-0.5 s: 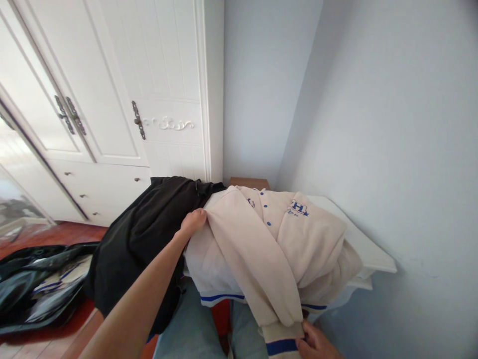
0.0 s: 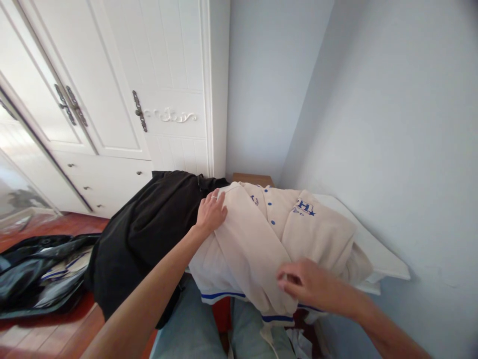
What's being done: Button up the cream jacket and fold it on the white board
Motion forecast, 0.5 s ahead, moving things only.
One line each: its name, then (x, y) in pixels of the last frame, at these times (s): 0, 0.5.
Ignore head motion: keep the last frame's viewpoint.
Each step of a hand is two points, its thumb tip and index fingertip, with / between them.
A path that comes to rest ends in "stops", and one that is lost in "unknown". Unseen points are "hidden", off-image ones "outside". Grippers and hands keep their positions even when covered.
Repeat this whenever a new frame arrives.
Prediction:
left hand: (225, 207)/(223, 193) (237, 218)/(231, 209)
right hand: (280, 283)/(281, 289) (222, 197)/(225, 191)

